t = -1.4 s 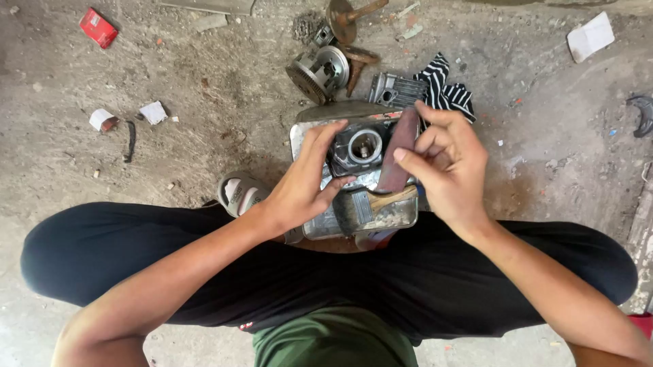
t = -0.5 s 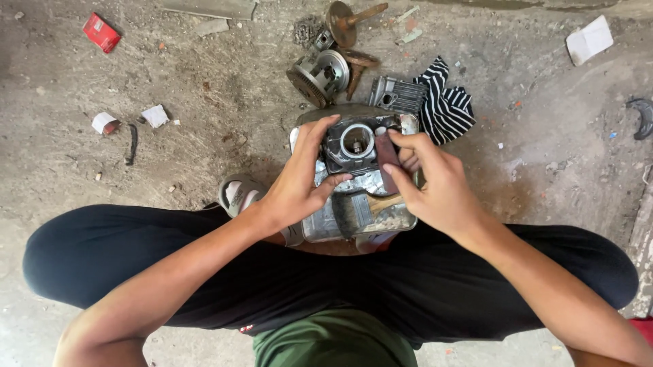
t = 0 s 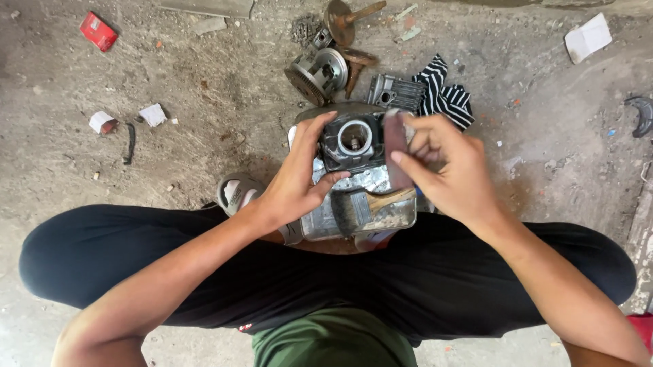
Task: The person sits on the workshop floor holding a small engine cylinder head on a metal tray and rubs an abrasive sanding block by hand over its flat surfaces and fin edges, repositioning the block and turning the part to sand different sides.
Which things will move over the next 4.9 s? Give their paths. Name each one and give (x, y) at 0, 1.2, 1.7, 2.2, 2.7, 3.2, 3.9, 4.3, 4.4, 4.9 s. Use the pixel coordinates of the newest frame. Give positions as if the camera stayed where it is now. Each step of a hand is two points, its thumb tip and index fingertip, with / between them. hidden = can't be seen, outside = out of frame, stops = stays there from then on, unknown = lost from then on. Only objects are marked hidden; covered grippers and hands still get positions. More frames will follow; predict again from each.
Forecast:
maroon abrasive sanding block: (396, 150) (383, 140) (385, 140) (384, 142) (380, 137) (380, 133) (383, 140) (383, 146) (387, 139) (385, 155)
right hand: (397, 154)/(403, 124) (385, 155)/(384, 120) (389, 151)/(391, 133) (386, 146)/(390, 133) (386, 144)/(386, 129) (383, 147)/(388, 129) (383, 151)/(391, 122) (384, 159)/(393, 127) (385, 150)/(398, 119) (381, 167)/(384, 136)

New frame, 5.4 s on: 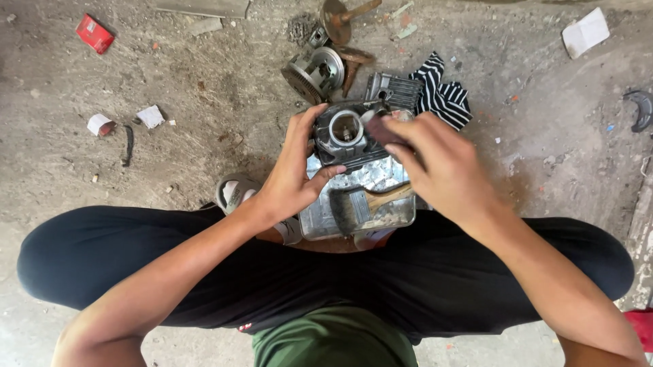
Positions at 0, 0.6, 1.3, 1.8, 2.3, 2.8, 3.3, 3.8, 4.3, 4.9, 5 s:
finned metal engine cylinder head: (348, 138) (347, 136) (347, 137) (345, 141) (350, 154) (350, 150) (351, 147) (347, 145) (348, 148) (340, 153) (340, 153)
maroon abrasive sanding block: (384, 131) (381, 128) (395, 132) (388, 149) (378, 166) (397, 137) (379, 147) (372, 142) (377, 132) (382, 139) (385, 137)
left hand: (344, 169)/(324, 104) (342, 168)/(323, 103) (345, 170)/(326, 101) (343, 167)/(320, 97) (344, 170)/(333, 107) (348, 173)/(340, 107) (350, 181)/(343, 116) (348, 183)/(343, 117) (349, 183)/(344, 117) (357, 154)/(354, 122) (358, 156)/(356, 125)
right hand: (386, 150)/(387, 126) (387, 148)/(384, 117) (401, 143)/(405, 116) (391, 156)/(389, 129) (382, 174)/(382, 154) (398, 154)/(406, 103) (378, 199)/(373, 139) (371, 186)/(362, 138) (371, 172)/(365, 131) (389, 146)/(388, 126) (393, 146)/(394, 124)

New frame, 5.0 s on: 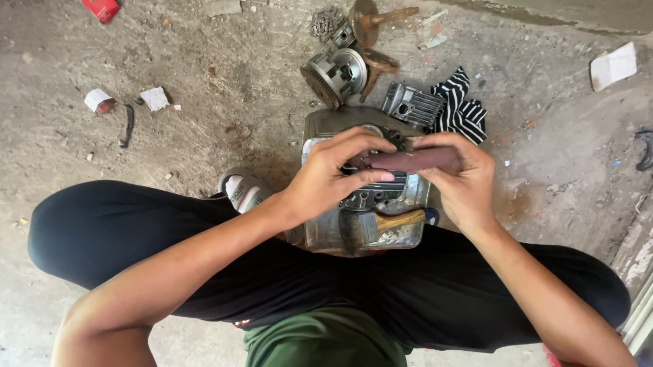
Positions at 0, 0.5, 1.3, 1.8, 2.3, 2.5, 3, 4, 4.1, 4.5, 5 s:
maroon abrasive sanding block: (413, 161) (400, 164) (396, 177) (391, 163) (393, 187) (397, 191) (400, 156) (398, 156) (399, 154) (398, 152) (403, 164)
left hand: (388, 179)/(390, 148) (384, 176)/(388, 150) (367, 174)/(384, 166) (372, 170)/(382, 150) (364, 172)/(384, 158) (370, 185)/(390, 173) (382, 164)/(380, 138) (390, 171)/(390, 154) (392, 171)/(391, 154) (389, 174)/(382, 159) (390, 179)/(390, 163)
right hand: (416, 167)/(421, 146) (406, 171)/(411, 155) (413, 170)/(398, 164) (408, 171)/(409, 161) (404, 209)/(390, 154) (405, 202)/(389, 151) (390, 195)/(411, 135) (384, 200)/(414, 126) (386, 191)/(417, 126) (406, 166)/(413, 131) (407, 168)/(415, 150)

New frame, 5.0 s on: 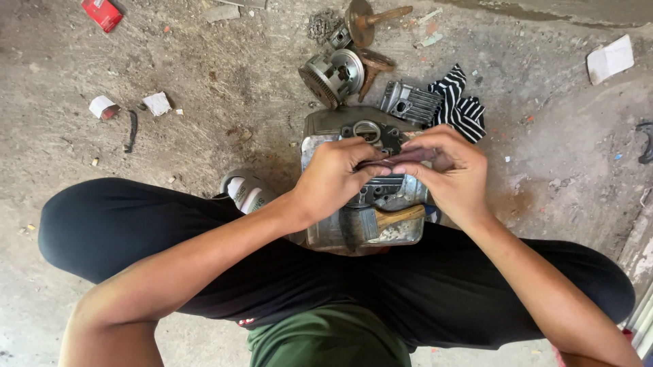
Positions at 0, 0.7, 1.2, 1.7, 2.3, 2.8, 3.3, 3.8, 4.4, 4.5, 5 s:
maroon abrasive sanding block: (397, 160) (403, 150) (395, 159) (394, 150) (392, 141) (390, 147) (387, 152) (391, 144) (388, 168) (394, 142) (387, 159)
left hand: (385, 175)/(384, 160) (393, 164)/(393, 155) (392, 160)/(393, 148) (374, 161)/(368, 130) (361, 203)/(366, 134) (359, 210)/(366, 132) (358, 208)/(367, 132) (357, 203)/(369, 134) stops
right hand: (401, 164)/(408, 146) (374, 181)/(437, 119) (372, 188)/(400, 146) (381, 188)/(388, 146) (386, 181)/(382, 140) (382, 178)/(377, 141) (386, 194)/(378, 156) (387, 184)/(387, 146) (386, 205)/(379, 170) (387, 178)/(384, 144) (385, 197)/(378, 164)

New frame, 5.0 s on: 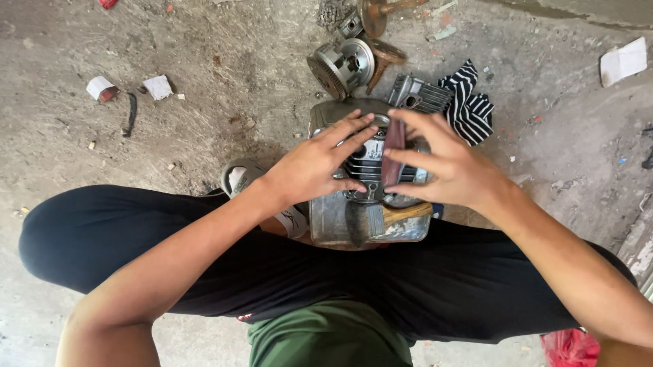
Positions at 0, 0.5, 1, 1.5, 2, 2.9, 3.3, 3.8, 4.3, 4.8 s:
maroon abrasive sanding block: (394, 152) (389, 163) (396, 152) (396, 144) (388, 166) (411, 129) (414, 125) (397, 139) (394, 154) (395, 149)
right hand: (389, 191)/(384, 157) (390, 202)/(383, 167) (388, 192)/(389, 152) (386, 183)/(388, 145) (388, 202)/(381, 168) (399, 166)/(400, 129) (403, 166)/(409, 127) (386, 178)/(388, 144) (388, 190)/(386, 155) (385, 185)/(387, 150)

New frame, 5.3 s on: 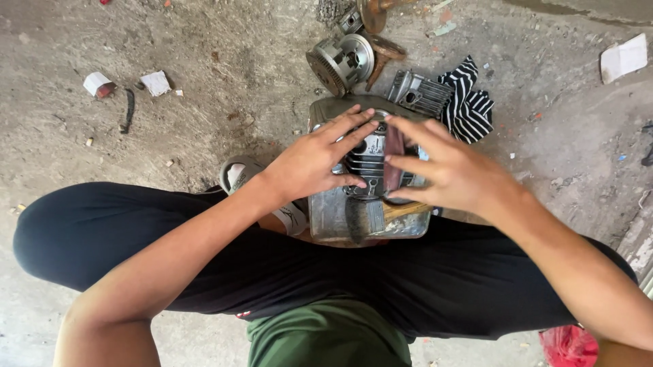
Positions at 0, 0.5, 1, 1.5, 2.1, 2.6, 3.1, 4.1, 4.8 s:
maroon abrasive sanding block: (394, 157) (402, 132) (416, 119) (399, 141) (399, 124) (384, 136) (388, 137) (384, 133) (385, 142)
left hand: (360, 190)/(375, 119) (360, 190)/(377, 120) (360, 190)/(375, 120) (362, 190)/(378, 119) (363, 192)/(374, 111) (368, 191)/(350, 89) (366, 190)/(354, 96) (365, 189)/(356, 100) (366, 189)/(356, 102)
right hand: (390, 196)/(384, 157) (396, 174)/(397, 134) (407, 162)/(410, 122) (388, 184)/(385, 146) (382, 165)/(386, 128) (374, 165)/(374, 138) (387, 176)/(382, 140) (383, 172)/(380, 136) (383, 186)/(376, 146)

